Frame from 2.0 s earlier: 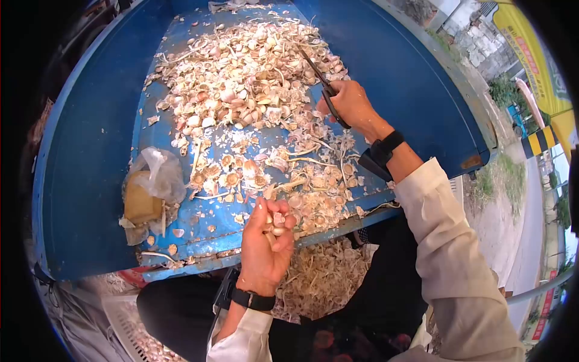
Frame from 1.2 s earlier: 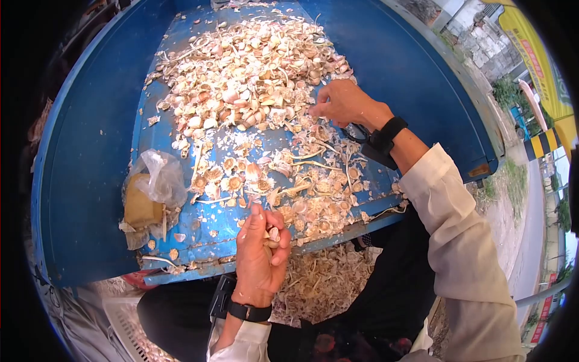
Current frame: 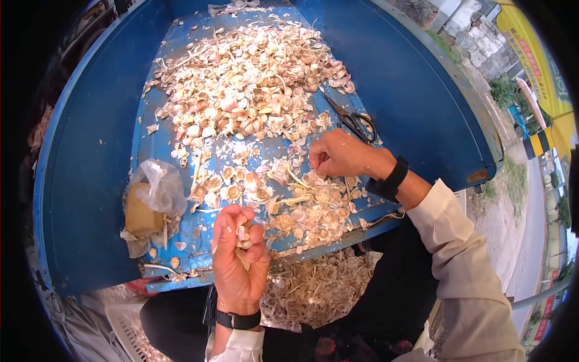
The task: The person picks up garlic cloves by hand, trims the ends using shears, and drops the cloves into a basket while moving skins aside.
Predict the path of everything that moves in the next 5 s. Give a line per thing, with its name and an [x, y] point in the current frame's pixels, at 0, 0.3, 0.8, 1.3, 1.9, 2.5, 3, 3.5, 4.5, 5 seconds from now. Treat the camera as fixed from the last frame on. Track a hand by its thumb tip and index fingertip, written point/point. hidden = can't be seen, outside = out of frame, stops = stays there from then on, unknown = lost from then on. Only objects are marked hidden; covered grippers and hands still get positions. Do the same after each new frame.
handful of garlic cloves: [242, 235] [233, 241] [244, 244] [256, 252] [254, 252] [181, 256] [145, 263] [139, 275] [170, 254] [178, 253]
heap of garlic skins: [303, 201] [303, 201] [303, 201] [303, 201] [303, 201] [283, 217] [273, 229] [279, 239] [270, 248] [270, 248]
left hand: [221, 221]/[232, 207] [189, 218]/[231, 211] [222, 219]/[240, 218] [227, 225]/[263, 218] [231, 226]/[252, 231] [161, 233]/[169, 232] [127, 241]/[129, 241] [118, 255]/[123, 257] [142, 246]/[155, 229] [147, 244]/[162, 218]
right hand: [318, 171]/[316, 166] [311, 131]/[306, 127] [289, 127]/[288, 123] [265, 254]/[257, 239] [297, 149]/[297, 144] [278, 185]/[274, 180] [189, 191]/[177, 164] [225, 200]/[218, 194] unknown

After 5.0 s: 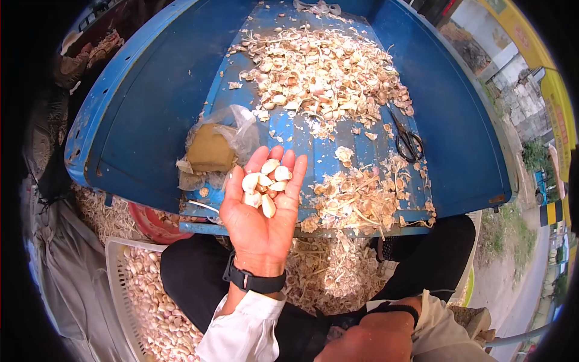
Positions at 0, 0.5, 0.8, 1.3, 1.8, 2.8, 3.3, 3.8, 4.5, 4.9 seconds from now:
handful of garlic cloves: [265, 185] [249, 185] [114, 266] hidden hidden hidden hidden hidden hidden hidden
heap of garlic skins: [357, 199] [357, 199] [357, 199] [357, 199] [377, 206] [349, 211] hidden hidden hidden hidden
pile of unsorted garlic: [321, 72] [321, 72] [321, 72] [321, 72] [321, 72] [321, 72] [321, 72] [324, 71] [329, 105] [330, 129]
left hand: [234, 167]/[264, 148] [220, 170]/[241, 147] [92, 247]/[87, 222] [143, 328]/[129, 309] [275, 158]/[298, 178] [291, 190]/[283, 191] [338, 219]/[335, 209] [322, 183]/[319, 184] [345, 204]/[339, 201] [315, 187]/[312, 186]
right hand: outside [298, 148]/[293, 134] [286, 184]/[281, 179] [341, 193]/[338, 189] [381, 163]/[376, 149] [382, 184]/[387, 168] [365, 193]/[364, 166] [278, 71]/[284, 62] [354, 50]/[363, 38] [351, 69]/[359, 59]

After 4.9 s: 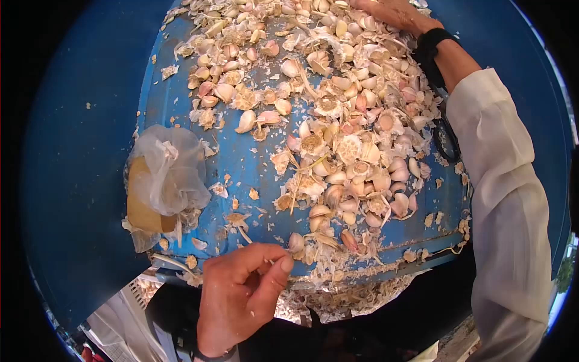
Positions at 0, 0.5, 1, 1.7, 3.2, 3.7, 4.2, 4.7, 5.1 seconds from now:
handful of garlic cloves: hidden hidden hidden [254, 318] [280, 281] [276, 287] [309, 298] [316, 296] [313, 305]
pile of unsorted garlic: [330, 95] [343, 60] stops
left hand: [288, 265]/[284, 259] [226, 306]/[230, 293] [261, 296]/[282, 281] [245, 305]/[259, 300] [251, 259]/[279, 253] [255, 263]/[288, 271] [296, 267]/[325, 275] [291, 265]/[331, 275] [307, 278]/[325, 291]
right hand: [355, 4]/outside [335, 229]/[293, 217] [298, 296]/[294, 283] [356, 311]/[359, 296] [316, 230]/[310, 219] [381, 249]/[381, 246] [376, 265]/[355, 253] [332, 337]/[312, 323] [397, 241]/[402, 231]

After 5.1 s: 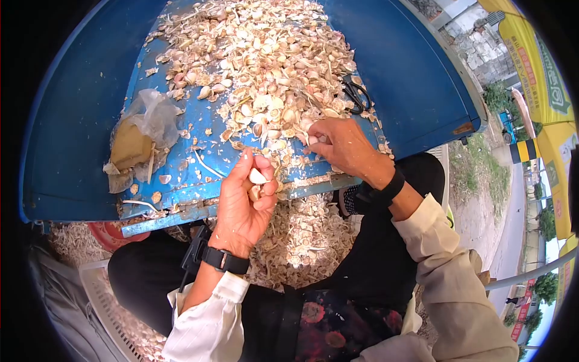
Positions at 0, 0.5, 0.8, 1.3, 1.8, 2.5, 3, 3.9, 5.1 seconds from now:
handful of garlic cloves: [256, 183] [270, 182] [257, 184] [245, 183] [244, 182] [273, 190] [283, 191] [291, 185] [142, 268]
left hand: [246, 152]/[261, 161] [262, 155]/[282, 155] [245, 152]/[263, 155] [237, 155]/[246, 153] [235, 154]/[247, 157] [270, 163]/[278, 161] [280, 169]/[289, 168] [277, 154]/[299, 161] [102, 227]/[125, 245]
right hand: [315, 145]/[317, 137] [294, 136]/[290, 130] [288, 146]/[281, 142] [290, 151]/[288, 150] [425, 169]/[428, 166] [324, 143]/[329, 140] [319, 172]/[319, 167] [323, 134]/[322, 124] [481, 149]/[466, 148]

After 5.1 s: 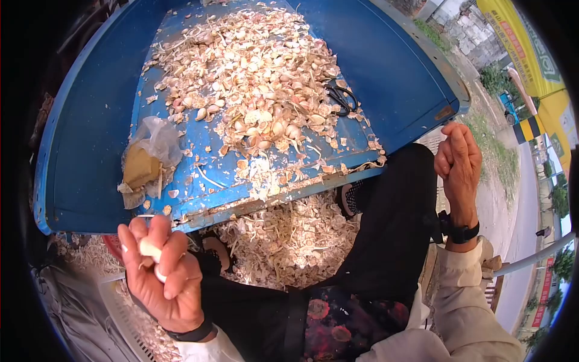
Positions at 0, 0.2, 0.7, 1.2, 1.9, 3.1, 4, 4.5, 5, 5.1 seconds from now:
black metal shears: [338, 95] [338, 95] [338, 95] [338, 95] [338, 95] [338, 95] [336, 97] [286, 148] [292, 175] [288, 152]
left hand: [121, 226]/[139, 238] [108, 320]/[112, 314] [160, 340]/[144, 338] [270, 217]/[268, 219] [251, 213]/[272, 227] [264, 170]/[265, 164] [256, 168]/[253, 157] [246, 165]/[243, 155] [251, 170]/[247, 160] [249, 170]/[245, 160]
right hand: [458, 129]/[443, 130] [459, 186]/[462, 184] [321, 122]/[314, 114] [317, 138]/[317, 130] [282, 220]/[275, 217] [293, 132]/[291, 128] [346, 107]/[349, 101] [293, 181]/[311, 152] [284, 193]/[308, 178] [278, 183]/[300, 169]

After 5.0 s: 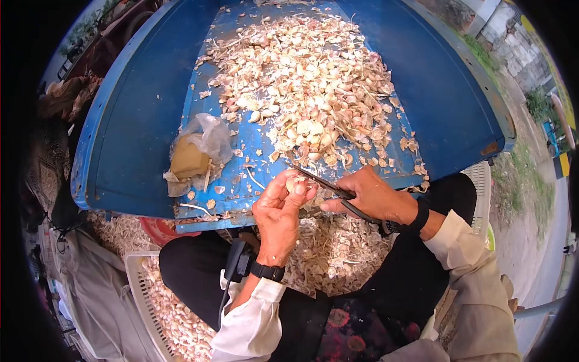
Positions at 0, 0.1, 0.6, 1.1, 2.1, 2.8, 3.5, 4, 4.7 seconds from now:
black metal shears: [338, 192] [337, 169] [343, 112] [333, 164] [310, 144] [332, 168] [292, 137] [310, 137] [335, 161]
handful of garlic cloves: [296, 186] [296, 185] [295, 197] [279, 187] [271, 199] [293, 198] [280, 200] stops
left hand: [300, 183]/[297, 172] [298, 182]/[296, 172] [284, 167]/[298, 172] [273, 169]/[278, 160] [255, 175]/[268, 183] [286, 176]/[292, 165] [268, 175]/[278, 172] [303, 170]/[304, 158] [281, 181]/[288, 164]
right hand: [328, 209]/[352, 197] [324, 198]/[347, 187] [332, 148]/[342, 137] [327, 194]/[349, 174] [317, 156]/[326, 150] [324, 193]/[347, 174] [303, 147]/[310, 140] [293, 161]/[310, 159] [327, 190]/[350, 174]

